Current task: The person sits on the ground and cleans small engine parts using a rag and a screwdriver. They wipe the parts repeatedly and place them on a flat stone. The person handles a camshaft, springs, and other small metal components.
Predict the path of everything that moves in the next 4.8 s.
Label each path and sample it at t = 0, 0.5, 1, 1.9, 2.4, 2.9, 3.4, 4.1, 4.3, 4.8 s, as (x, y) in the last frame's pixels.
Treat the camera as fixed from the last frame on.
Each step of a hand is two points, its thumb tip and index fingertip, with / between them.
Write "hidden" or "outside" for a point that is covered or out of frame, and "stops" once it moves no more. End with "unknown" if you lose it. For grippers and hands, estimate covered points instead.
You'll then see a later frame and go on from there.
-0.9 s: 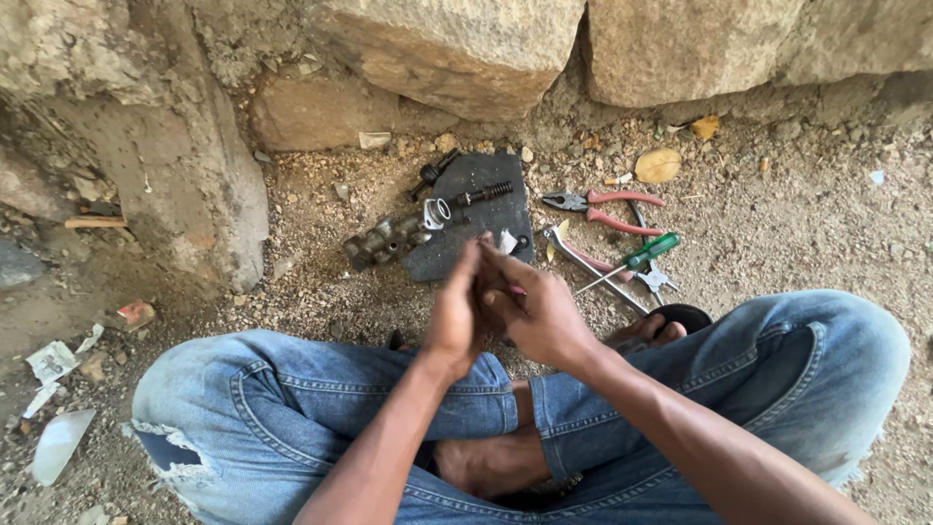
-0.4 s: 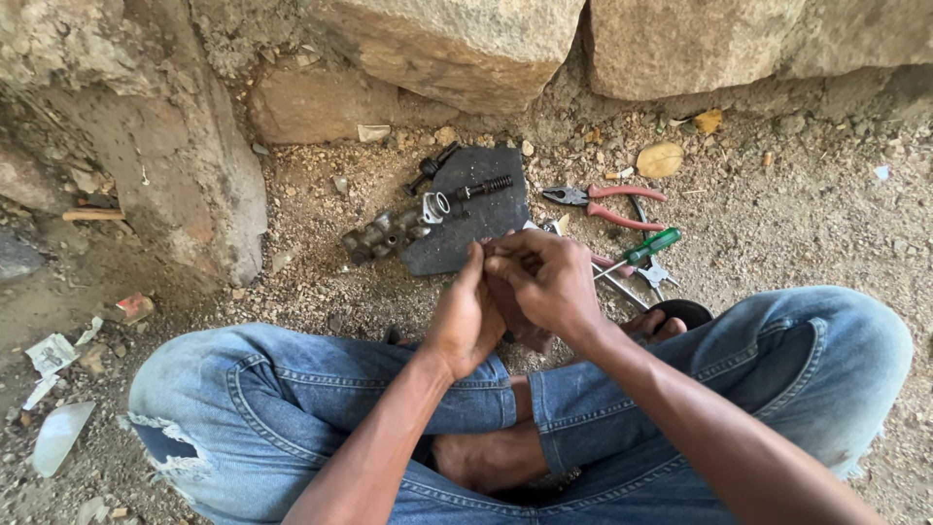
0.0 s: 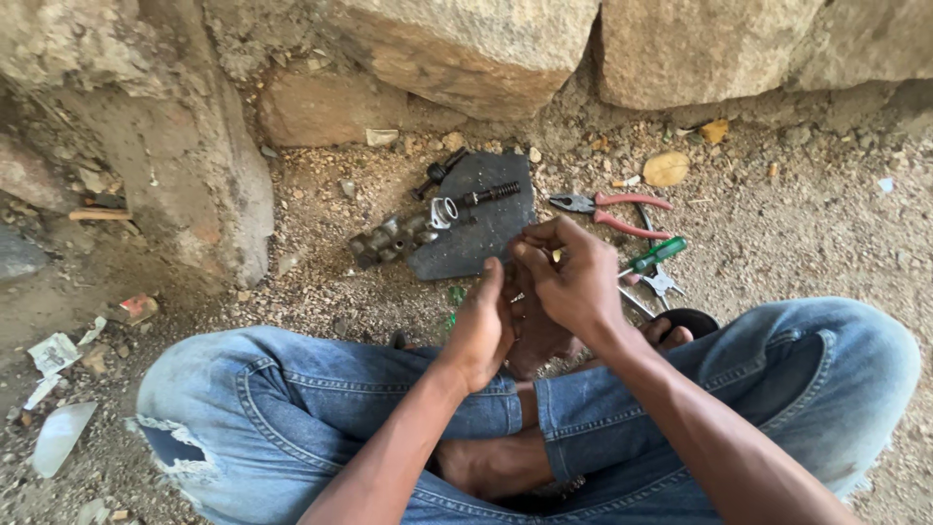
maroon rag: (539, 328) (604, 315) stops
small metal piston: (516, 299) (504, 282) (519, 247) (480, 247) (515, 248) (516, 256) (507, 261) (549, 205) (562, 192) (569, 192)
flanged metal cylinder housing: (401, 233) (401, 233) (401, 233) (401, 233) (401, 233) (401, 233) (401, 233) (416, 226) (428, 221) (509, 249)
left hand: (487, 259)/(532, 262) (477, 246)/(527, 257) (535, 269)/(515, 231) (493, 260)/(495, 231) (493, 273)/(510, 244) (487, 278)/(506, 244) (513, 273)/(481, 193) (454, 258)/(425, 185) (437, 239)/(434, 200) (531, 274)/(522, 224)
right hand: (525, 250)/(533, 238) (529, 291)/(522, 251) (576, 224)/(565, 187) (547, 239)/(534, 220) (532, 254)/(523, 234) (526, 264)/(522, 247) (529, 285)/(505, 223) (541, 233)/(542, 177) (554, 221)/(562, 166) (554, 224)/(586, 169)

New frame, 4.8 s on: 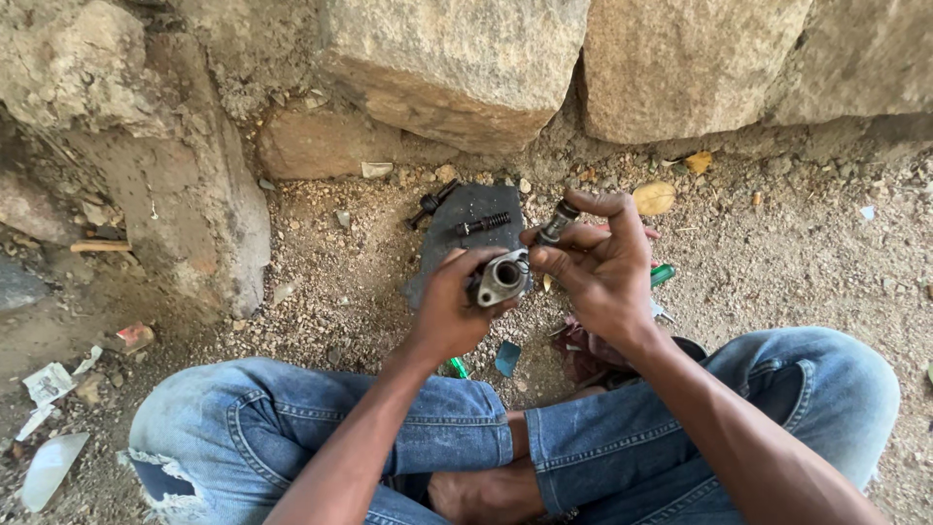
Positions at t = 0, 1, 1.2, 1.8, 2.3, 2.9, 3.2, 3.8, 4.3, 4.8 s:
small metal piston: (555, 225) (523, 253) (524, 250) (527, 261) (524, 249) (482, 240) (479, 247) (460, 239) (457, 239) (465, 246)
flanged metal cylinder housing: (499, 280) (505, 266) (506, 263) (513, 275) (505, 277) (480, 253) (472, 259) (457, 254) (453, 253) (461, 259)
green-handled screwdriver: (459, 367) (459, 367) (459, 367) (459, 367) (459, 367) (459, 367) (445, 355) (447, 351) (449, 343) (523, 226)
left hand: (521, 302)/(512, 254) (525, 282)/(520, 229) (527, 281)/(522, 231) (530, 306)/(542, 254) (505, 251)/(529, 242) (467, 223)/(493, 245) (468, 231)/(485, 248) (442, 227)/(473, 247) (440, 223)/(470, 244) (445, 231)/(475, 259)
right hand: (542, 255)/(572, 202) (524, 271)/(536, 248) (533, 271)/(529, 235) (526, 274)/(522, 245) (526, 265)/(523, 241) (475, 362)/(480, 347) (454, 370)/(473, 357) (470, 359)/(480, 343) (460, 328)/(457, 323) (543, 214)/(541, 204)

